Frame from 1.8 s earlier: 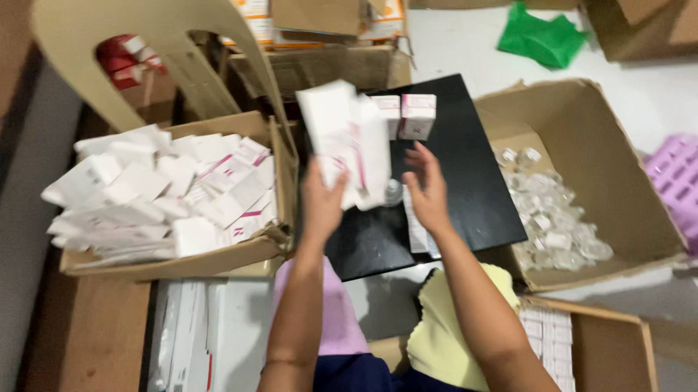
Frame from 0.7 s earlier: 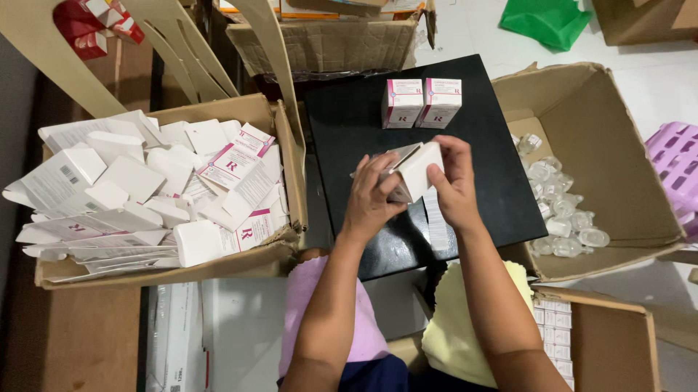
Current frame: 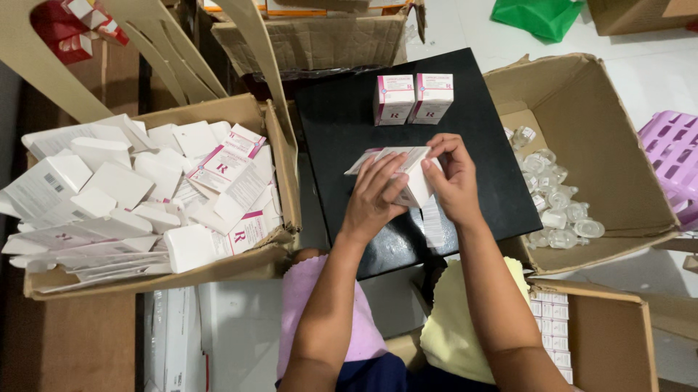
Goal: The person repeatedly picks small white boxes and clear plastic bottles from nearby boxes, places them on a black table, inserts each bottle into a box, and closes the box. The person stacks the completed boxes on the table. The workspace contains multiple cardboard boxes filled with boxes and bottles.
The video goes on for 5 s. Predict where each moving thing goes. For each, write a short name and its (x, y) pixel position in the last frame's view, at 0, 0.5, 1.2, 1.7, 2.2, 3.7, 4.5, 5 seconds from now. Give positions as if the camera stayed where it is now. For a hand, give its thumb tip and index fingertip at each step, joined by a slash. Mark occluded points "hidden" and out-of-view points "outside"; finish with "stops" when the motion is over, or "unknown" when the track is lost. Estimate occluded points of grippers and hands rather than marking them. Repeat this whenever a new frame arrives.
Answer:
white and pink carton: (399, 173) (391, 169) (370, 145) (366, 158) stops
clear plastic bottle: (403, 182) (403, 182) (403, 182) (403, 182) (403, 182) (423, 178) (411, 175) (414, 176)
folded paper leaflet: (432, 221) (432, 221) (432, 221) (428, 194) (432, 183) (420, 192) (401, 183) (403, 184)
left hand: (412, 206)/(405, 179) (403, 197)/(415, 168) (373, 178)/(348, 148) (390, 201)/(374, 179) (416, 211)/(390, 180) (415, 202)/(402, 174) (381, 198)/(363, 167) (430, 267)/(424, 221)
right hand: (423, 163)/(430, 153) (407, 175)/(413, 146) (429, 155)/(437, 136) (418, 206)/(434, 171) (429, 184)/(441, 163) (414, 194)/(440, 166) (405, 190)/(427, 164) (404, 189)/(427, 162)

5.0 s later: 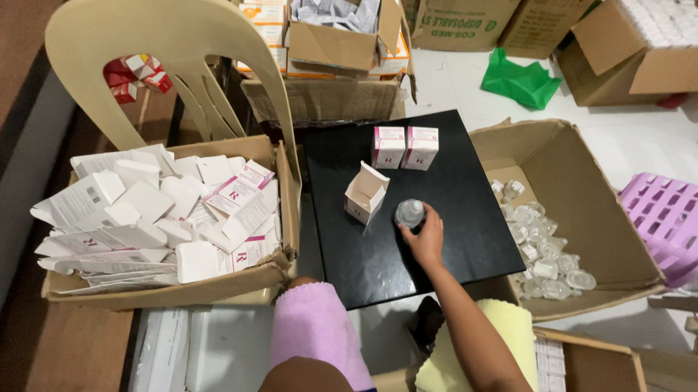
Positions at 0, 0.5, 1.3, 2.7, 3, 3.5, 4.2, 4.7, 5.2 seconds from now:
white and pink carton: (365, 196) (365, 196) (377, 197) (390, 201) (390, 199) stops
clear plastic bottle: (410, 213) (423, 194) (372, 204) stops
folded paper leaflet: (399, 219) (403, 196) (360, 205) (367, 206) hidden hidden hidden hidden hidden
left hand: (416, 281)/(412, 240) (383, 229)/(351, 189) (374, 220)/(363, 182) (383, 225)/(373, 185) stops
right hand: (400, 225)/(422, 202) (409, 206)/(424, 183) (390, 222)/(377, 188) (395, 217)/(383, 190) (389, 213)/(377, 192) (397, 211)/(377, 194) (401, 217)/(382, 215) (403, 220)/(385, 215) (391, 225)/(384, 222)

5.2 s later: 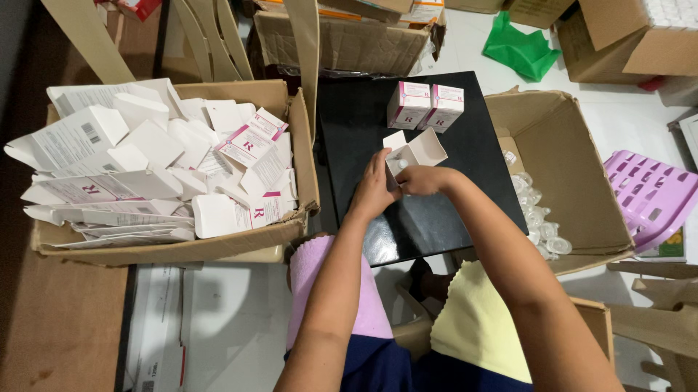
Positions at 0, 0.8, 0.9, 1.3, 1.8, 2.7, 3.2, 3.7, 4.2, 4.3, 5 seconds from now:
white and pink carton: (406, 162) (403, 168) (401, 167) (424, 166) (468, 117) stops
white and pink carton: (262, 172) (262, 172) (262, 172) (262, 172) (262, 172) (262, 172) (264, 135) (434, 193) (440, 217) (436, 200) (431, 221)
left hand: (401, 191)/(389, 148) (404, 185)/(387, 153) (402, 184)/(387, 154) (409, 194)/(382, 147) (410, 184)/(379, 144) (310, 179)/(286, 143) (266, 176)/(236, 132) (420, 209)/(415, 187) (432, 230)/(443, 187) (437, 224)/(433, 178) (440, 226)/(432, 175)
right hand: (404, 192)/(395, 189) (403, 179)/(404, 168) (400, 177)/(401, 168) (430, 182)/(434, 160) (479, 126)/(475, 100) (408, 245)/(400, 225) (420, 239)/(414, 216) (456, 200)/(457, 177) (441, 200)/(422, 208) (445, 199)/(428, 200) (472, 187)/(467, 187)

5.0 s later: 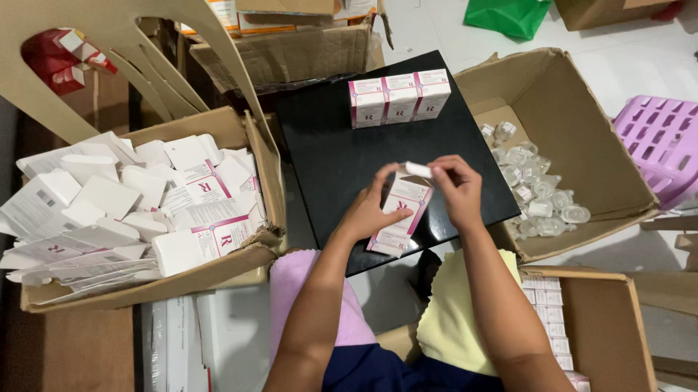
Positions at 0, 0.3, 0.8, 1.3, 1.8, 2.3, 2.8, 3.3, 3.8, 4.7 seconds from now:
white and pink carton: (402, 209) (398, 209) (406, 177) (362, 171) (365, 164) (365, 164) (365, 164) (365, 164) (365, 164) (396, 160)
clear plastic bottle: hidden hidden hidden hidden hidden hidden (472, 224) (469, 223) (523, 186) (436, 196)
left hand: (409, 214)/(394, 163) (408, 215)/(383, 158) (406, 226)/(381, 164) (378, 183)/(333, 163) (437, 214)/(427, 186) (529, 210)/(524, 205) (524, 213)/(520, 203) (526, 209)/(518, 202) (529, 206)/(527, 198) (386, 179)/(376, 166)
right hand: (436, 168)/(432, 169) (420, 185)/(417, 183) (433, 169)/(423, 170) (422, 182)/(427, 166) (470, 180)/(484, 153) (520, 217)/(519, 218) (479, 230)/(479, 214) (472, 233)/(480, 215) (527, 190)/(537, 182) (435, 132)/(445, 107)

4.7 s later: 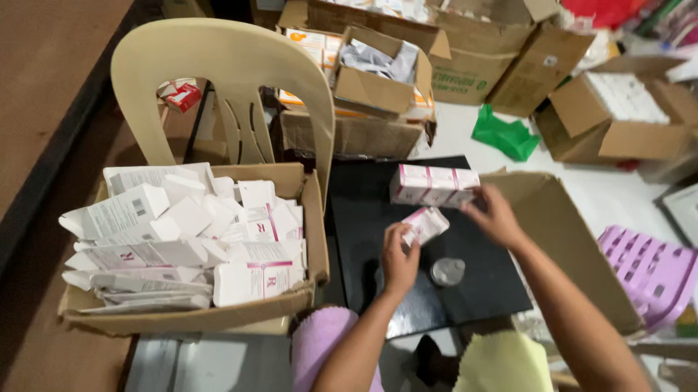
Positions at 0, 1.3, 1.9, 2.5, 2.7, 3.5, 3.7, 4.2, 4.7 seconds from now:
white and pink carton: (423, 226) (430, 219) (424, 221) (424, 221) (424, 221) (429, 214) (429, 238) (434, 243) (440, 253)
clear plastic bottle: (447, 271) (447, 271) (447, 271) (446, 257) (449, 253) (452, 246) (453, 244) stops
folded paper leaflet: hidden (486, 222) (447, 244) (443, 267) (444, 264) (442, 250) (443, 246) (445, 238) (448, 229)
left hand: (416, 241)/(409, 227) (421, 231)/(417, 223) (458, 281)/(447, 251) (450, 270)/(435, 241) (446, 277)/(441, 249) (426, 243)/(427, 212) (424, 271)/(425, 247) (429, 272)/(435, 255) (426, 272)/(438, 268)
right hand: (462, 208)/(471, 190) (495, 209)/(490, 205) (460, 250)/(456, 251) (451, 269)/(458, 247) (440, 269)/(464, 241) (448, 261)/(466, 236) (449, 257)/(467, 234) (446, 257)/(469, 232) (450, 254)/(463, 234)

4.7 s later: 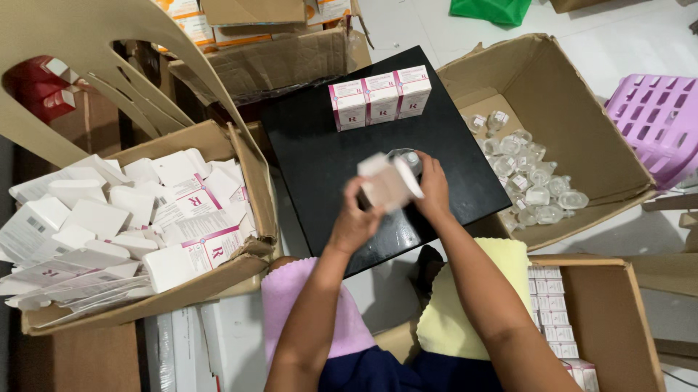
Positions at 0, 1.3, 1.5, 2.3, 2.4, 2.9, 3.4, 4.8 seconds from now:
white and pink carton: (387, 183) (334, 152) (325, 147) (347, 149) (353, 151) (388, 179) (401, 187) (399, 192)
clear plastic bottle: (410, 163) (404, 162) (389, 180) (387, 187) (397, 179) (405, 174) (402, 188) (400, 192)
folded paper leaflet: (399, 152) (384, 153) (361, 176) (375, 192) (383, 185) (386, 177) (384, 187) (386, 189)
left hand: (378, 206)/(383, 201) (349, 178)/(340, 158) (344, 177)/(331, 156) (357, 178)/(348, 164) (359, 180)/(354, 167) (386, 203)/(379, 179) (388, 204)/(380, 176) (380, 209)/(384, 171)
right hand: (407, 178)/(417, 153) (391, 173)/(413, 145) (383, 198)/(386, 165) (386, 208)/(387, 172) (393, 198)/(399, 162) (395, 199)/(410, 150) (406, 203)/(397, 170) (400, 214)/(395, 175)

